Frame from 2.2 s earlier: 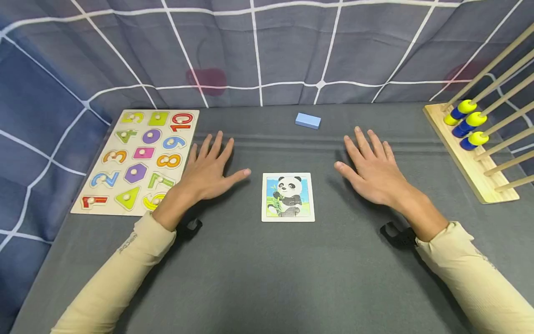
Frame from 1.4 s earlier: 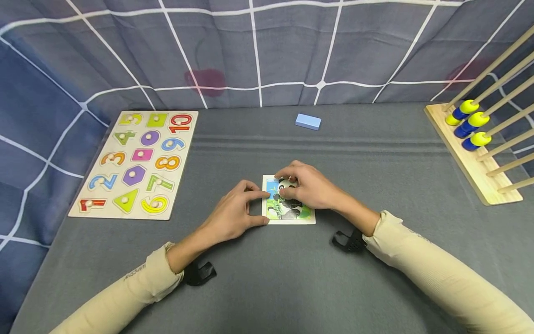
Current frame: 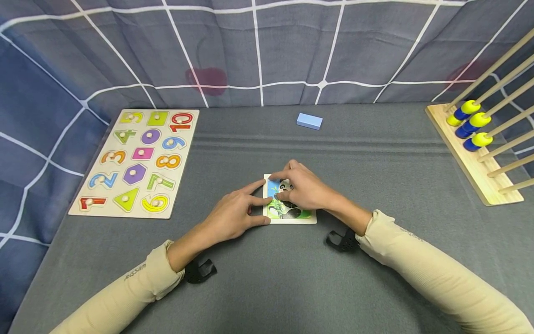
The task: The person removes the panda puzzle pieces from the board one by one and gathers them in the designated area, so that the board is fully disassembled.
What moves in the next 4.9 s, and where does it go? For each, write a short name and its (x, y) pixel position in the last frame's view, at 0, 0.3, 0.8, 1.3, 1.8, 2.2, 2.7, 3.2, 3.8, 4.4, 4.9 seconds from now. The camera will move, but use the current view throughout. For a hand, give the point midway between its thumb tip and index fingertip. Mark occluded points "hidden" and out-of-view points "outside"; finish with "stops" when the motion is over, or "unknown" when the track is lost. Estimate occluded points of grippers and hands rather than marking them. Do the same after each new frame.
blue sky corner puzzle piece: (274, 186) (274, 186) (274, 185) (273, 184) (274, 184) (273, 184) (276, 184) (306, 182) (332, 180) stops
right hand: (271, 188) (272, 188) (273, 187) (274, 185) (274, 184) (272, 186) (277, 184) (308, 184) (335, 179) stops

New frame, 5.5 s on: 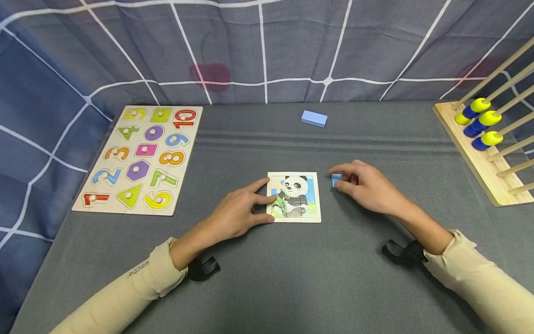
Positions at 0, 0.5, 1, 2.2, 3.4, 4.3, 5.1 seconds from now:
right hand: (332, 178) (301, 184) (282, 185) (281, 188) (287, 182) (289, 181) (286, 178)

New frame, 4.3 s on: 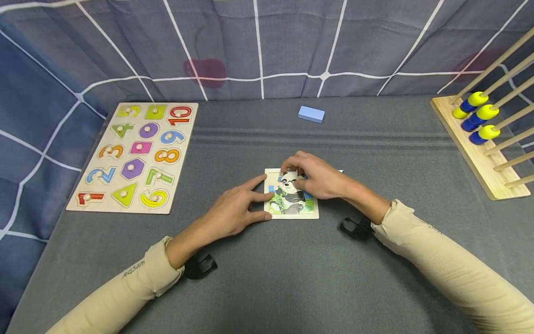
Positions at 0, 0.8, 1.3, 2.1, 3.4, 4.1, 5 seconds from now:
panda face puzzle piece: (289, 179) (288, 175) (304, 176) (360, 176) stops
right hand: (286, 178) (283, 175) (302, 177) (356, 178) (358, 179) (350, 177) (300, 188)

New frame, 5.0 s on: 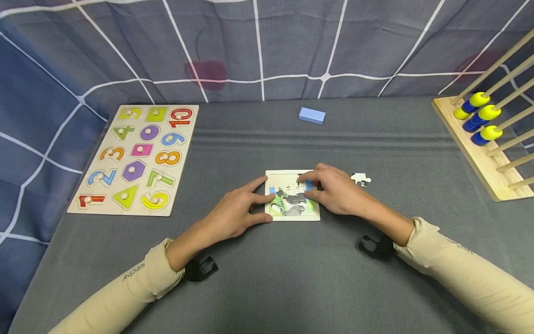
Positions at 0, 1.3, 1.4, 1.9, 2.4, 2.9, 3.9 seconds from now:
panda ear and sky corner puzzle piece: (307, 184) (307, 181) (308, 181) (308, 181) (314, 181) (339, 179) (381, 181)
right hand: (301, 190) (302, 183) (303, 184) (303, 186) (310, 184) (335, 184) (379, 182)

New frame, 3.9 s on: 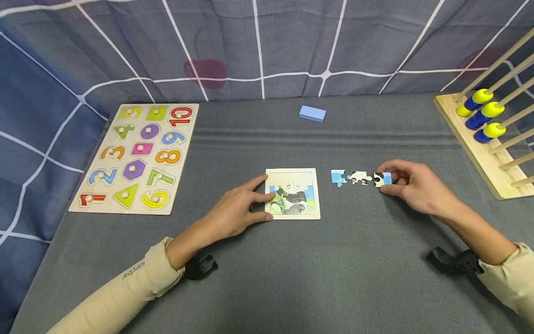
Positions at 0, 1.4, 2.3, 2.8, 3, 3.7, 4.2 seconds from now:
right hand: (380, 180) (376, 176) (297, 199) (282, 196) stops

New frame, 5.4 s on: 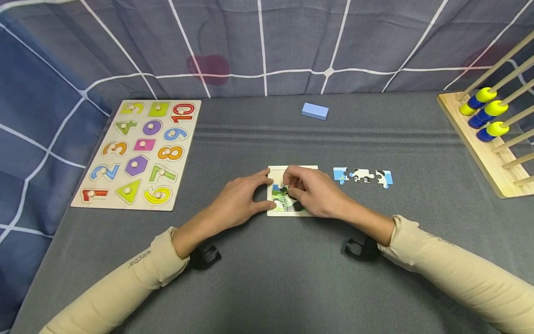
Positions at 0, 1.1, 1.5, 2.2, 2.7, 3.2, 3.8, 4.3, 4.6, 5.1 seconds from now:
bamboo leaves edge puzzle piece: (280, 191) (317, 193) (339, 194) (345, 195) (345, 194) hidden hidden hidden hidden hidden
right hand: (286, 189) (325, 191) (347, 194) (353, 193) (352, 192) (323, 195) (293, 190) stops

